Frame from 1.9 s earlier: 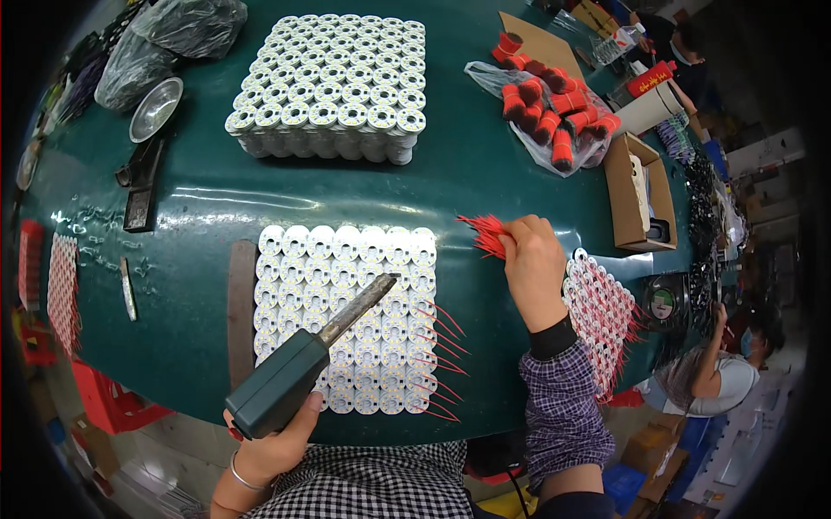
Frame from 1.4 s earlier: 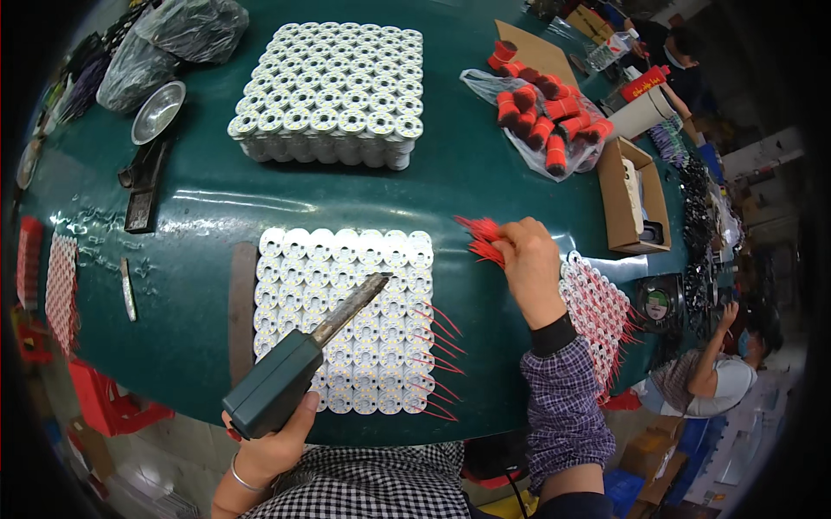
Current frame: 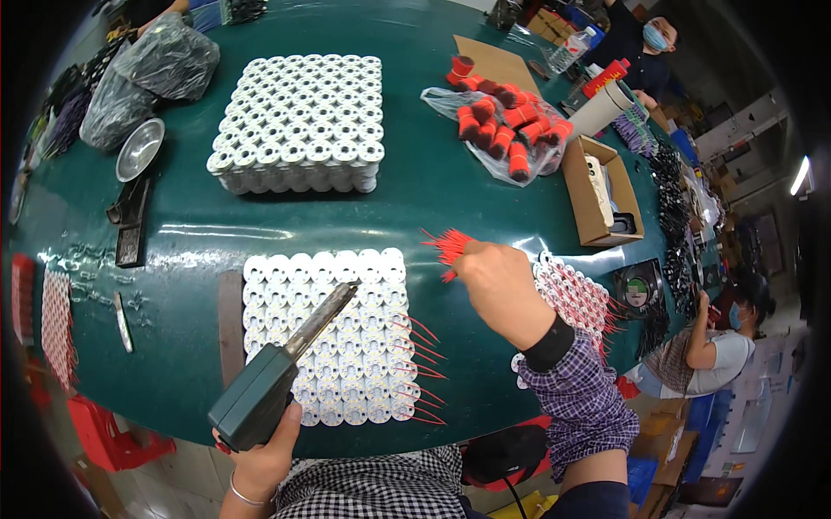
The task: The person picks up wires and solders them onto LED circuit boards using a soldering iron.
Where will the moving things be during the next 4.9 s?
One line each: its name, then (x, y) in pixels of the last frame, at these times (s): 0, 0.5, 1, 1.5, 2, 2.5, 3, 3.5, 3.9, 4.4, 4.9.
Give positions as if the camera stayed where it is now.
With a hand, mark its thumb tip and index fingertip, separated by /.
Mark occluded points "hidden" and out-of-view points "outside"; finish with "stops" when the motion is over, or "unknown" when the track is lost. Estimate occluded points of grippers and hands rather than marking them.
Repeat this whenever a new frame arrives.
dark green soldering gun: (270, 374) (222, 356) (296, 320) (333, 326) (339, 325) (320, 326) (329, 334) (331, 335) (319, 339) (332, 347) (338, 349)
small bunch of red wires: (453, 266) (449, 257) (408, 268) (403, 272) (404, 273) (405, 272) (400, 277) (400, 278) (402, 273) (404, 294) (405, 295)
left hand: (290, 409)/(269, 381) (268, 405)/(231, 360) (319, 382)/(292, 335) (339, 357)/(330, 349) (343, 355)/(332, 356) (331, 356)/(323, 340) (335, 365)/(325, 352) (334, 366)/(322, 363) (328, 370)/(319, 358) (337, 378)/(328, 364) (341, 379)/(330, 372)
right hand: (468, 275)/(466, 278) (450, 293)/(453, 295) (416, 278)/(414, 269) (416, 288)/(409, 271) (420, 284)/(411, 271) (419, 288)/(411, 272) (413, 295)/(405, 278) (412, 297)/(404, 277) (412, 295)/(405, 277) (416, 311)/(411, 294) (419, 311)/(411, 293)

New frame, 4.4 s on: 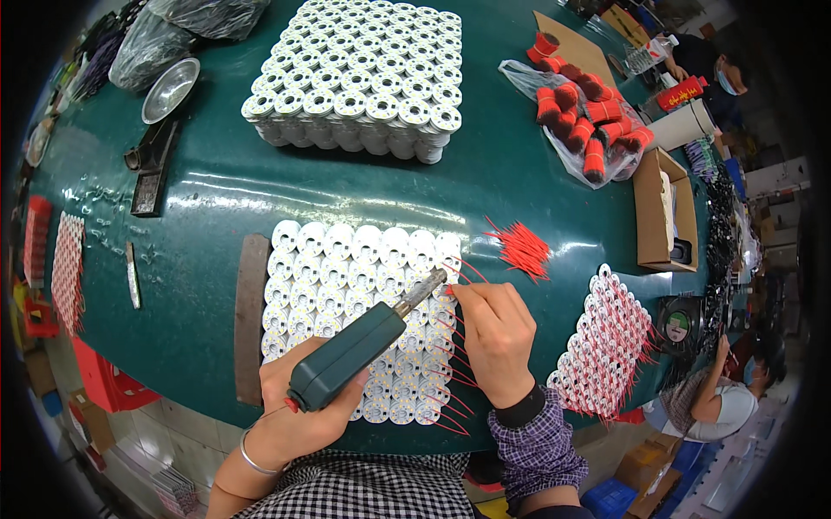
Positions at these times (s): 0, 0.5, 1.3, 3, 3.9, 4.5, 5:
dark green soldering gun: (364, 339) (369, 341) (351, 348) (337, 312) (344, 312) (330, 317) (340, 320)
small bunch of red wires: (453, 287) (454, 288) (448, 296) (431, 259) (434, 260) (426, 261) (426, 264)
left hand: (364, 374)/(355, 357) (367, 375)/(356, 366) (352, 382)/(346, 368) (340, 356)/(332, 333) (346, 352)/(337, 339) (335, 357)/(325, 340) (341, 359)/(330, 346)
right hand: (463, 307)/(462, 289) (465, 307)/(462, 287) (459, 315)/(456, 295) (450, 281)/(441, 262) (452, 280)/(442, 261) (441, 281)/(434, 264) (443, 282)/(435, 264)

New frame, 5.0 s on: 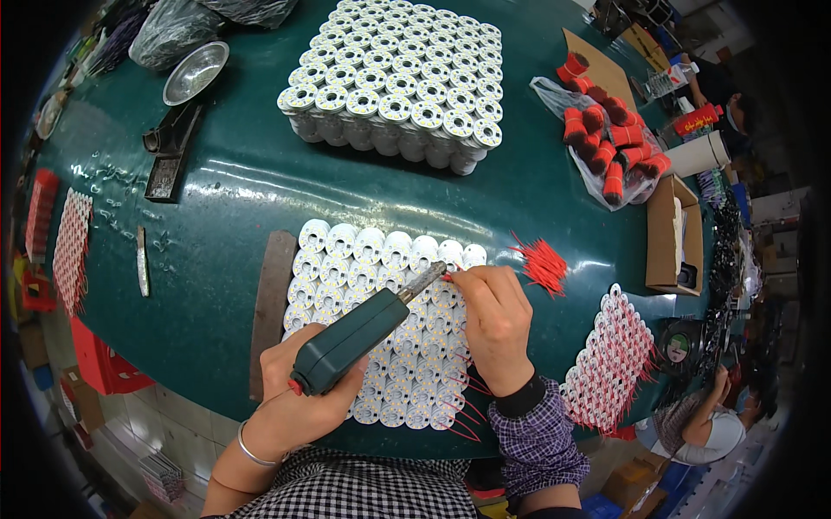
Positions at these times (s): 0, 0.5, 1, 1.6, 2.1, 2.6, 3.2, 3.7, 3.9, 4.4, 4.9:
dark green soldering gun: (366, 324) (352, 331) (364, 341) (369, 344) (364, 344) (367, 344) (357, 347) (353, 350) (356, 350) (345, 352) (343, 361)
small bunch of red wires: (452, 274) (456, 271) (453, 292) (454, 292) (454, 291) (454, 291) (454, 291) (446, 297) (445, 298) (445, 295) (451, 321)
left hand: (365, 363)/(355, 350) (359, 368)/(348, 353) (363, 379)/(356, 362) (366, 380)/(355, 374) (364, 379)/(354, 370) (363, 379)/(355, 367) (361, 382)/(353, 367) (354, 385)/(345, 370) (354, 385)/(344, 375) (350, 387)/(342, 373) (344, 397)/(339, 376)
right hand: (466, 293)/(462, 274) (467, 294)/(463, 273) (467, 303)/(465, 294) (469, 307)/(464, 296) (466, 312)/(463, 293) (467, 313)/(463, 294) (466, 312)/(463, 293) (460, 316)/(456, 300) (461, 316)/(456, 300) (459, 316)/(453, 299) (465, 336)/(461, 323)

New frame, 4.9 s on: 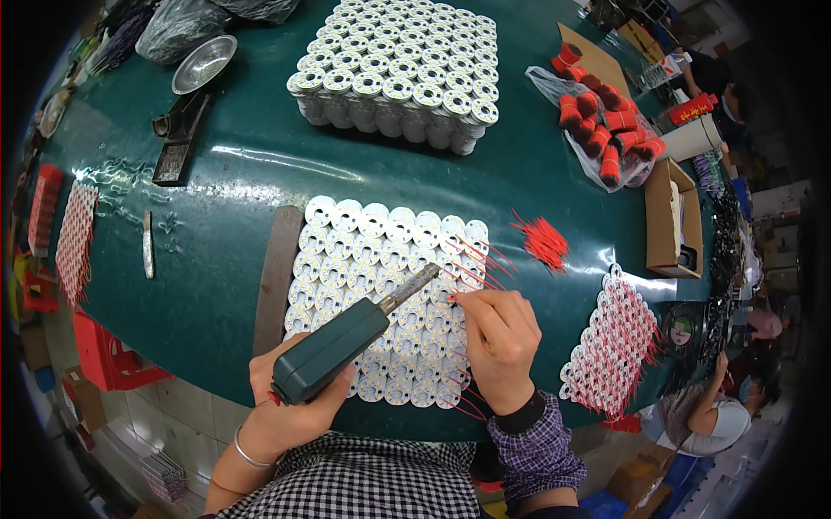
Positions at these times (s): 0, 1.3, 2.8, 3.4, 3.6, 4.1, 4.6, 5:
dark green soldering gun: (348, 333) (343, 346) (340, 361) (358, 368) (358, 366) (334, 370) (343, 374) (348, 374)
small bunch of red wires: (456, 296) (454, 300) (449, 319) (449, 319) (450, 318) (449, 321) (441, 324) (442, 325)
left hand: (349, 371)/(344, 349) (346, 380)/(341, 359) (340, 395)/(335, 371) (356, 400)/(350, 385) (355, 398)/(347, 390) (340, 401)/(334, 381) (341, 405)/(338, 385) (344, 405)/(338, 392)
right hand: (469, 312)/(465, 297) (465, 314)/(463, 303) (463, 332)/(458, 321) (461, 336)/(458, 321) (461, 336)/(458, 322) (460, 338)/(457, 324) (453, 337)/(450, 327) (454, 339)/(450, 328)

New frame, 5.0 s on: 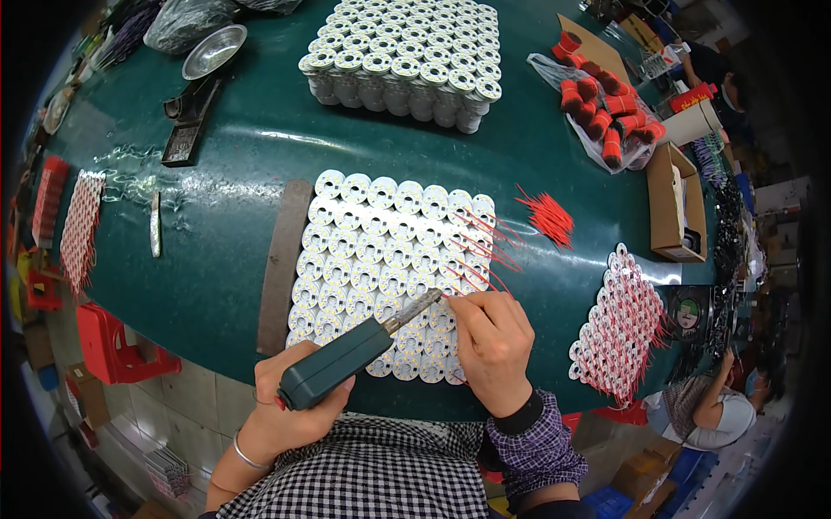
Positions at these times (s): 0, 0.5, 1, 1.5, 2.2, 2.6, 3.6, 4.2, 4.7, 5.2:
dark green soldering gun: (355, 348) (335, 357) (351, 367) (356, 366) (314, 335) (299, 332) (303, 341) (312, 358) (311, 353) (346, 376)
small bunch of red wires: (449, 298) (450, 300) (456, 319) (455, 317) hidden hidden hidden hidden hidden hidden
small bunch of red wires: hidden hidden hidden hidden hidden hidden (549, 220) (520, 276) (461, 320) (443, 325)
left hand: (350, 380)/(345, 366) (341, 389)/(334, 369) (348, 395)/(342, 379) (349, 396)/(341, 387) (329, 375)/(314, 351) (316, 373)/(298, 344) (320, 381)/(303, 357) (328, 397)/(313, 371) (326, 399)/(315, 368) (345, 404)/(340, 385)
right hand: (462, 314)/(458, 301) (463, 317)/(460, 304) (465, 332)/(464, 321) (464, 331)/(462, 322) (568, 224)/(568, 215) (557, 219)/(551, 207) (555, 218)/(552, 214) (537, 294)/(535, 296) (486, 335)/(475, 321) (466, 345)/(454, 325)

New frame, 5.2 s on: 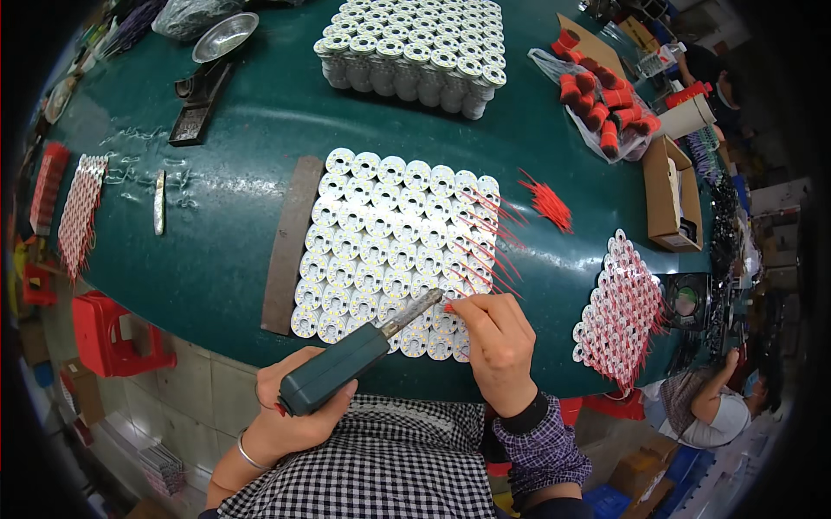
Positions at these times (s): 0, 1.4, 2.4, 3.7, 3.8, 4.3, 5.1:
dark green soldering gun: (353, 354) (357, 372) (341, 378) (344, 383) (331, 387) (344, 389) (350, 394)
small bunch of red wires: (451, 304) (453, 320) (456, 321) (445, 326) (448, 326) (453, 343) (452, 344)
left hand: (352, 384)/(347, 364) (355, 400)/(349, 382) (345, 404)/(340, 389) (343, 408)/(336, 394) (338, 411)/(331, 395) (344, 417)/(341, 399) (349, 420)/(344, 405)
right hand: (472, 325)/(461, 303) (469, 339)/(465, 321) (471, 339)/(467, 321) (463, 344)/(454, 330) (465, 344)/(456, 330) (467, 363)/(462, 344) (463, 359)/(462, 345)

